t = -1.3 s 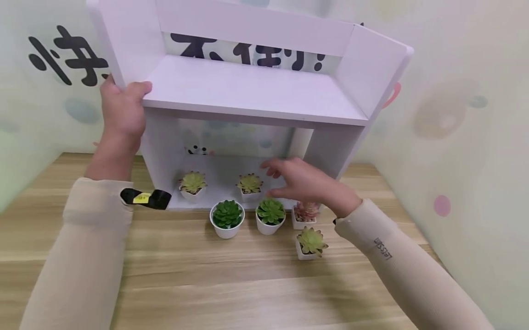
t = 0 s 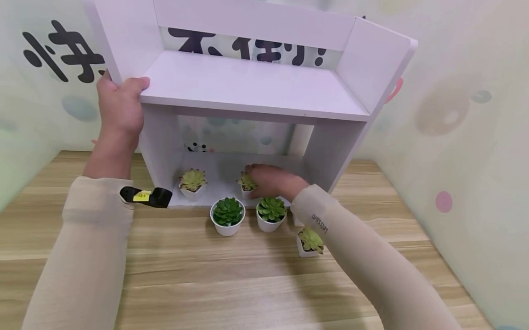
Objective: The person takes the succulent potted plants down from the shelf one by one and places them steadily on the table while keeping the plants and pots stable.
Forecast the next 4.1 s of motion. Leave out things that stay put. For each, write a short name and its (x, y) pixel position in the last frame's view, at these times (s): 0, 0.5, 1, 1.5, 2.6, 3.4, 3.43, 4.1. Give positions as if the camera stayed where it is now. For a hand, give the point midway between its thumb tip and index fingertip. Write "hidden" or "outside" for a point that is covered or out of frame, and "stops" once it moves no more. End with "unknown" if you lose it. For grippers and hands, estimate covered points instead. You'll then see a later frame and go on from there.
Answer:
yellow-green succulent in square white pot: (248, 183) (249, 183) (255, 178) (267, 175) (285, 197) (288, 205) (287, 205) (285, 209)
right hand: (247, 186) (248, 187) (253, 181) (263, 178) (275, 198) (279, 206) (278, 206) (275, 211)

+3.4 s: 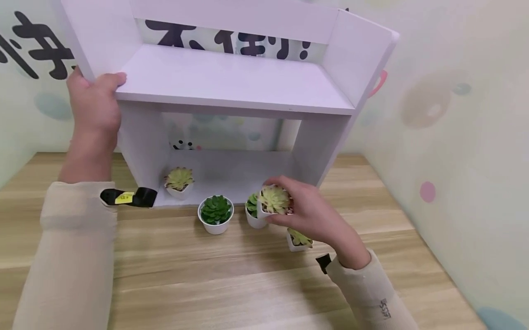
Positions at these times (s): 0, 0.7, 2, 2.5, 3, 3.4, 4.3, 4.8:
yellow-green succulent in square white pot: (274, 202) (272, 206) (271, 220) (268, 224) (262, 237) (260, 241) stops
right hand: (265, 203) (262, 208) (264, 223) (264, 227) (257, 239) (256, 244) stops

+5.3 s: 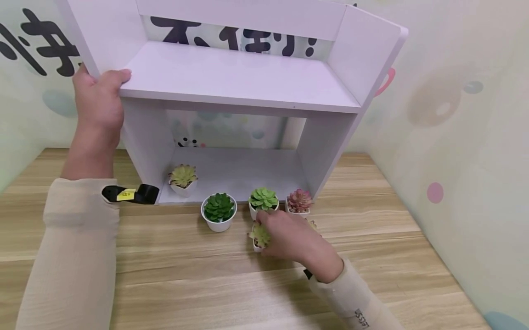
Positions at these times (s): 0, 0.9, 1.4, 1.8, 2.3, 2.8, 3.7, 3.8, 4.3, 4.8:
right hand: (261, 239) (260, 237) (262, 234) (272, 230) (259, 222) (235, 210) (196, 179) (194, 179) (176, 182) (178, 184)

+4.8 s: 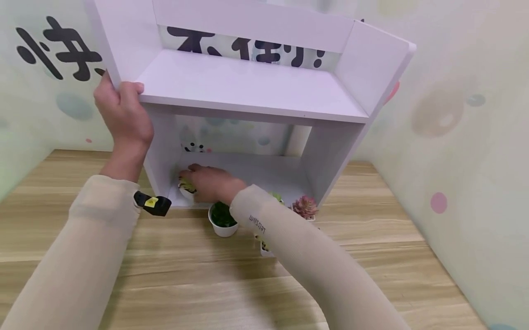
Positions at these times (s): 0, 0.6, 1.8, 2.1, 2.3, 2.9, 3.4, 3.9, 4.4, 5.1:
yellow-green succulent in square white pot: (188, 185) (203, 182) (228, 191) (227, 207) (227, 213) (228, 237) (225, 242) (219, 251) (213, 259) (210, 254)
right hand: (186, 188) (201, 185) (218, 196) (216, 211) (216, 216) (215, 238) (214, 245) (213, 251) (211, 259) (211, 256)

